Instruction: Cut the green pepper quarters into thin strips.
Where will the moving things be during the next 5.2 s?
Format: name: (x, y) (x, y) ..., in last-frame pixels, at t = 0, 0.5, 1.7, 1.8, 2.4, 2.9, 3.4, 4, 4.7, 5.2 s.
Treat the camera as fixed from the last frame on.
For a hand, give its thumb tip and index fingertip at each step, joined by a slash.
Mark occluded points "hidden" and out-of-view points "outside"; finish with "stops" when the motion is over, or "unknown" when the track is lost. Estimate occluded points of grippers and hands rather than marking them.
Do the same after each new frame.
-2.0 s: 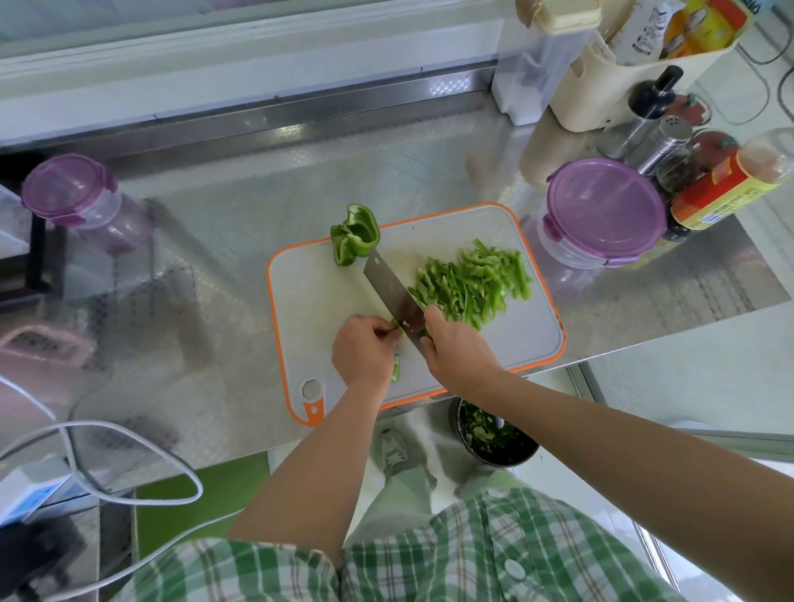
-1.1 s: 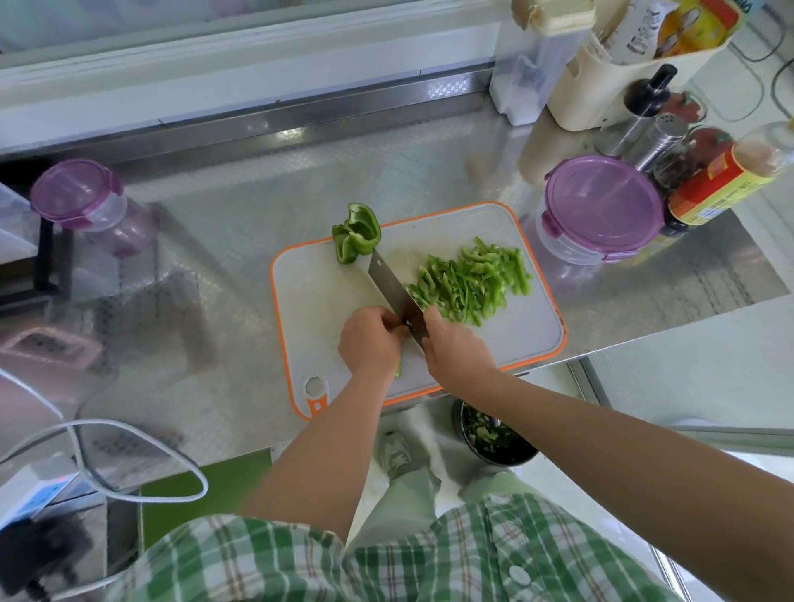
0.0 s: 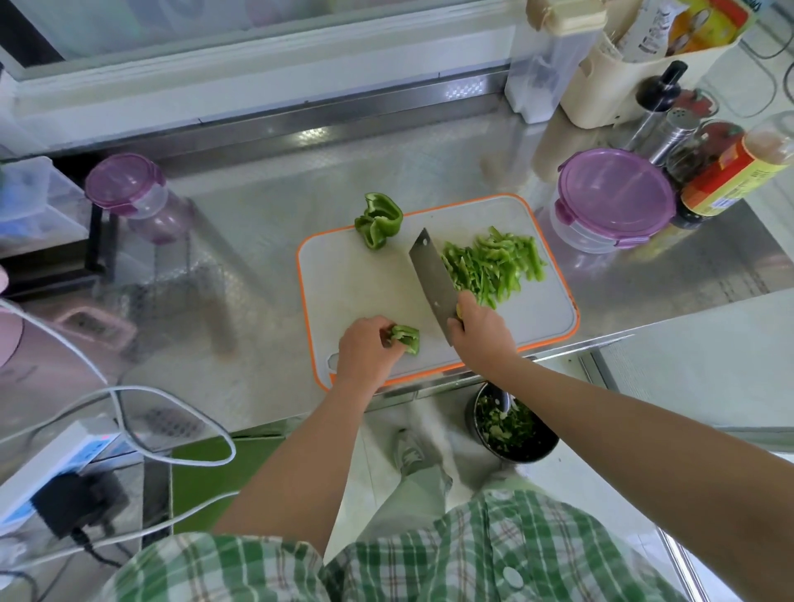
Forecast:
steel cleaver with black handle: (435, 283) (442, 270) (397, 271) (417, 267) (433, 259) (454, 265) (475, 271) (485, 266) (533, 270) (618, 291)
small green pepper piece: (403, 336) (429, 339) (410, 339) (410, 339) (379, 330) (366, 331) stops
left hand: (396, 340)/(394, 328) (418, 352)/(431, 349) (406, 342)/(400, 342) (404, 343)/(399, 342) (377, 331)/(373, 328) (412, 359)/(421, 354) (413, 337)/(414, 343) (440, 335)/(448, 342) (482, 337)/(472, 337) (587, 384)/(575, 397)
right hand: (454, 318)/(462, 315) (457, 315)/(473, 314) (422, 315)/(433, 312) (435, 308)/(443, 308) (449, 300)/(460, 301) (464, 302)/(478, 303) (485, 308)/(496, 309) (498, 303)/(507, 306) (543, 309)/(555, 310) (626, 332)/(643, 336)

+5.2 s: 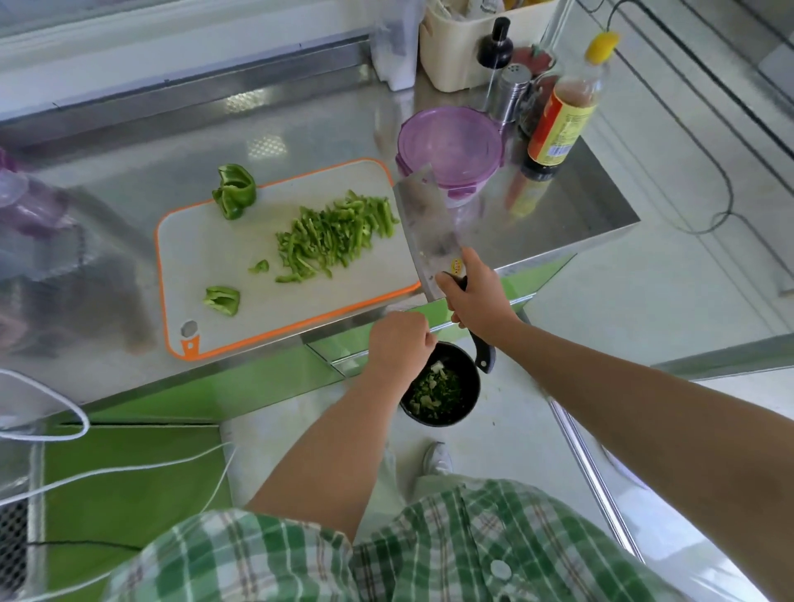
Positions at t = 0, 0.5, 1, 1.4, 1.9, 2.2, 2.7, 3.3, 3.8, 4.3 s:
steel cleaver with black handle: (429, 233) (375, 228) (240, 252) (234, 247) (225, 249) (229, 242) (222, 246) (210, 229) (214, 240) (213, 228)
small green pepper piece: (222, 299) (222, 299) (232, 300) (237, 285) (238, 278) stops
left hand: (426, 328)/(417, 342) (371, 311)/(370, 318) (206, 298)/(215, 273) (239, 279)/(225, 285) (248, 278)/(225, 282) (247, 281)/(225, 284) (240, 282)/(223, 284) (227, 278)/(216, 282) (232, 282)/(226, 281) (234, 275)/(222, 277)
right hand: (442, 272)/(456, 274) (393, 268)/(411, 267) (267, 282)/(277, 273) (262, 274)/(270, 267) (260, 274)/(262, 266) (259, 273)/(265, 265) (255, 274)/(258, 269) (244, 260)/(247, 254) (248, 273)/(251, 267) (247, 258)/(249, 252)

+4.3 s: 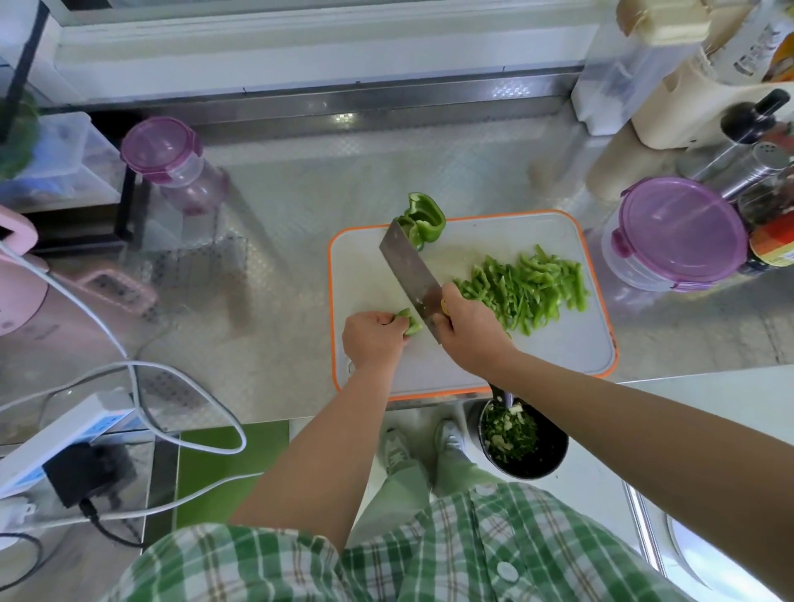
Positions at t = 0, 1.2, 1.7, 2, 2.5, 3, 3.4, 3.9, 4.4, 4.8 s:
steel cleaver with black handle: (412, 273) (394, 284) (398, 279) (394, 284) (394, 277) (379, 279) (384, 278) (380, 279) (383, 283) (372, 281)
small green pepper piece: (409, 321) (406, 325) (400, 322) (399, 320) (398, 321) stops
left hand: (409, 319)/(406, 325) (406, 322)/(404, 319) (401, 324)/(397, 321) (401, 325)/(401, 321) (397, 325)/(394, 325) (394, 327)/(395, 324) stops
right hand: (440, 313)/(447, 309) (432, 330)/(429, 320) (426, 320)/(434, 315) (426, 327)/(430, 322) (421, 318)/(431, 313) (416, 325)/(415, 313) (414, 319)/(421, 315) (412, 323)/(417, 313) (414, 320)/(423, 315) (415, 325)/(412, 312)

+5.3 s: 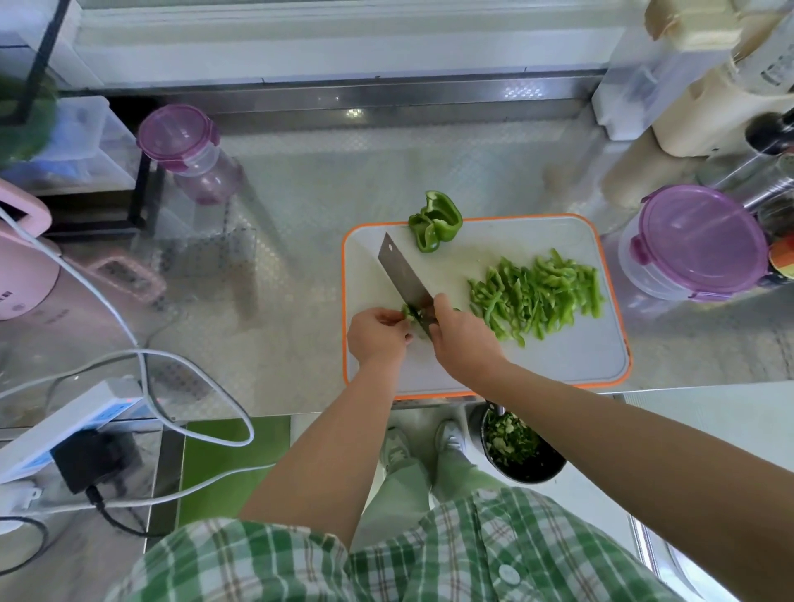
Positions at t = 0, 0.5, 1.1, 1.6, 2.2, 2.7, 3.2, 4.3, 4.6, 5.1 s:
steel cleaver with black handle: (406, 277) (401, 274) (428, 260) (419, 290) (502, 272) (505, 257) (450, 247) (399, 277) (428, 245) (470, 251)
large green pepper chunk: (435, 221) (435, 221) (435, 221) (435, 221) (435, 221) (453, 231) (415, 275) (389, 312) (382, 321) (358, 319)
left hand: (408, 325)/(405, 319) (405, 323)/(405, 320) (411, 322)/(412, 322) (375, 316)/(380, 323) (427, 271)/(417, 260) (444, 235)/(435, 210) (398, 254)/(402, 264) (385, 296)/(387, 298) (376, 294)/(364, 278) (413, 286)/(416, 278)
right hand: (436, 322)/(441, 316) (429, 317)/(434, 313) (443, 299)/(450, 296) (443, 329)/(449, 321) (518, 314)/(531, 314) (515, 301)/(529, 304) (471, 289)/(479, 288) (432, 315)/(434, 300) (449, 286)/(465, 287) (479, 289)/(493, 294)

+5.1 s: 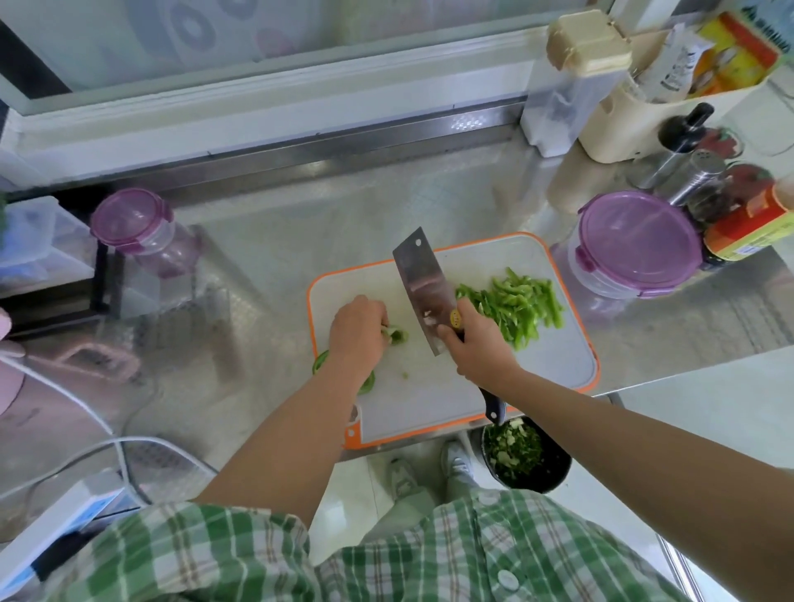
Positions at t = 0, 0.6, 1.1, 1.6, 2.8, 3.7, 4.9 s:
steel cleaver with black handle: (426, 288) (393, 306) (380, 304) (409, 290) (375, 304) (389, 298) (408, 296)
left hand: (381, 327)/(382, 318) (390, 331)/(386, 346) (391, 331)/(387, 347) (387, 343)/(388, 354) (395, 342)/(395, 357) (391, 351)/(392, 360) (399, 344)/(400, 353)
right hand: (441, 322)/(453, 325) (425, 340)/(431, 333) (427, 344)/(420, 334) (430, 324)/(436, 317) (427, 343)/(415, 329) (419, 331)/(424, 327) (429, 332)/(436, 329)

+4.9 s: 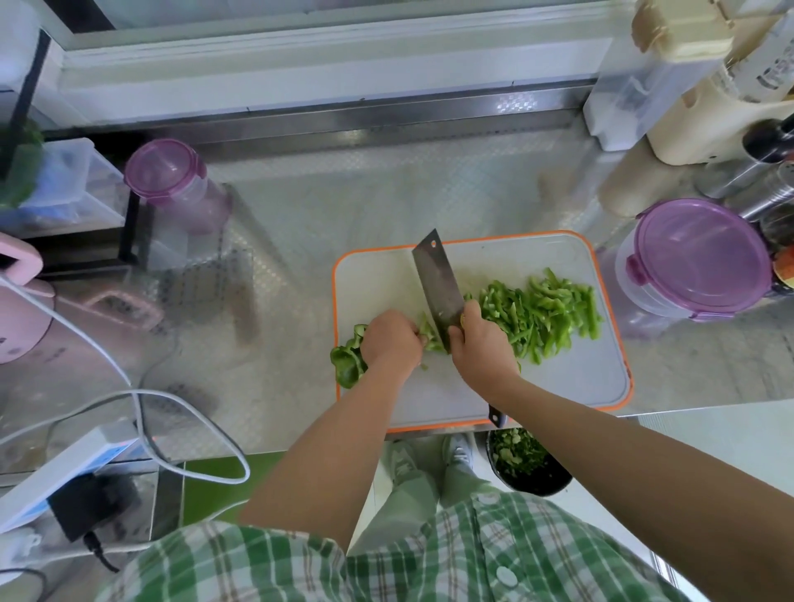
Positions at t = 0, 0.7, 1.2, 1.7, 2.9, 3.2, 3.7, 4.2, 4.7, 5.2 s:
steel cleaver with black handle: (438, 285) (426, 293) (438, 275) (431, 288) (425, 296) (418, 295) (423, 287) (415, 293) (422, 296) (410, 293)
right hand: (455, 326)/(463, 324) (452, 336)/(458, 332) (457, 317)/(466, 317) (457, 333)/(465, 331) (452, 340)/(460, 338) (451, 344)/(452, 335) (448, 333)/(458, 328) (449, 342)/(450, 331) (446, 342)/(454, 334) (443, 346)/(444, 332)

